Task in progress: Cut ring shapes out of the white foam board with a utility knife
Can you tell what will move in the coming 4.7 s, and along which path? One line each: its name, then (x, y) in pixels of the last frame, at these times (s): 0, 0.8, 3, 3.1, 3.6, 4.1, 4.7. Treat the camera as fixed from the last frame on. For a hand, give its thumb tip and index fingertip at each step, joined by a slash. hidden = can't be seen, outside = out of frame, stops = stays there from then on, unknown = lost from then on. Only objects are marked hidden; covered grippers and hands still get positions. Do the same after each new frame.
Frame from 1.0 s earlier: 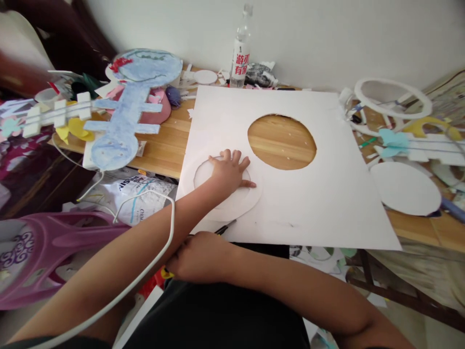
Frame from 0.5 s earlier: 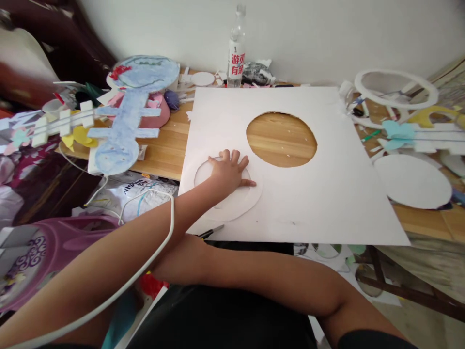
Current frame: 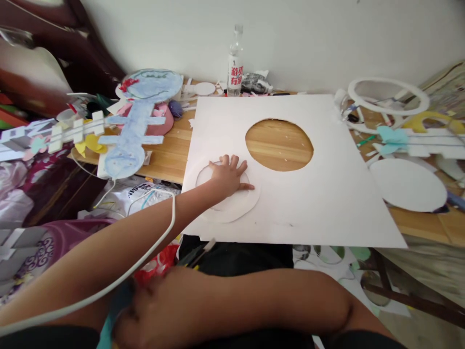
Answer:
yellow and black utility knife: (185, 262) (208, 245) (184, 240) (206, 257) (254, 184) (258, 212) (253, 215)
left hand: (255, 186)/(246, 162) (252, 196)/(248, 161) (253, 196)/(247, 161) (253, 197)/(247, 161) (248, 195)/(244, 160) (245, 191)/(243, 163) (241, 181)/(240, 164)
right hand: (144, 316)/(149, 307) (187, 273)/(185, 264) (141, 258)/(134, 246) (170, 286)/(157, 271) (246, 189)/(248, 185) (241, 221)/(233, 219) (233, 220)/(229, 221)

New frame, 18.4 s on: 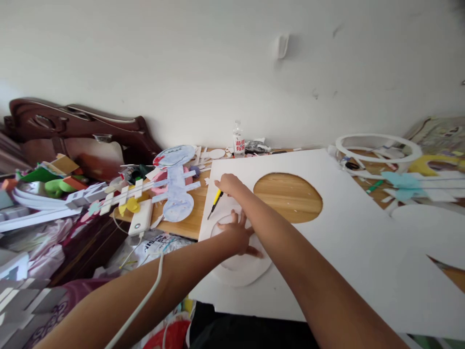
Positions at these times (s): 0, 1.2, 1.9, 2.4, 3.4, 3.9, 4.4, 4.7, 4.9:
yellow and black utility knife: (217, 200) (209, 204) (211, 202) (214, 202) (237, 190) (245, 191) (244, 196) (242, 191) (243, 196)
right hand: (213, 183)/(220, 183) (202, 193)/(208, 187) (205, 195)/(212, 185) (209, 192)/(218, 182) (236, 180)/(245, 174) (245, 182)/(254, 178) (255, 193)/(245, 192) (259, 187)/(245, 185) (257, 190)/(244, 190)

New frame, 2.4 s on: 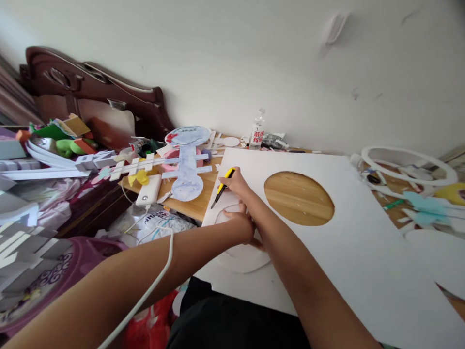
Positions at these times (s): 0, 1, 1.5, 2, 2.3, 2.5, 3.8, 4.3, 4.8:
yellow and black utility knife: (222, 188) (247, 181) (256, 183) (255, 188) (254, 182) (254, 187) (263, 191) (268, 195) (269, 194)
right hand: (219, 177)/(229, 170) (248, 171)/(258, 167) (258, 174)/(267, 172) (267, 186)/(257, 184) (273, 181)/(259, 177) (270, 184)/(257, 182) (283, 190)/(266, 187) (287, 194)/(272, 193) (288, 196)/(272, 192)

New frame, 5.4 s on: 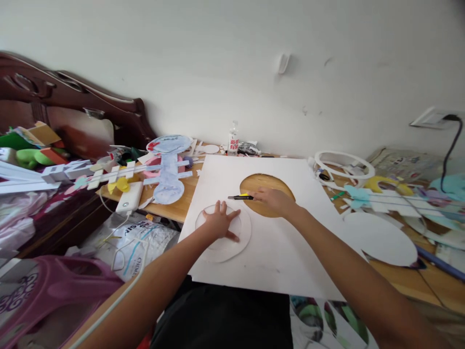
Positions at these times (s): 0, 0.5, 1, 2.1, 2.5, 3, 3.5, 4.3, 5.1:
yellow and black utility knife: (245, 197) (249, 205) (255, 215) (249, 210) (235, 202) (245, 211) (266, 241) (258, 251) (272, 246)
white foam ring: (219, 230) (219, 230) (219, 230) (205, 234) (209, 225) (203, 230) (202, 270) (196, 277) (207, 272)
right hand: (258, 199)/(248, 196) (263, 210)/(255, 203) (275, 227)/(265, 215) (248, 215)/(256, 215) (233, 209)/(241, 209) (239, 220)/(240, 223) (259, 251)/(259, 247) (245, 267)/(245, 261) (261, 258)/(259, 250)

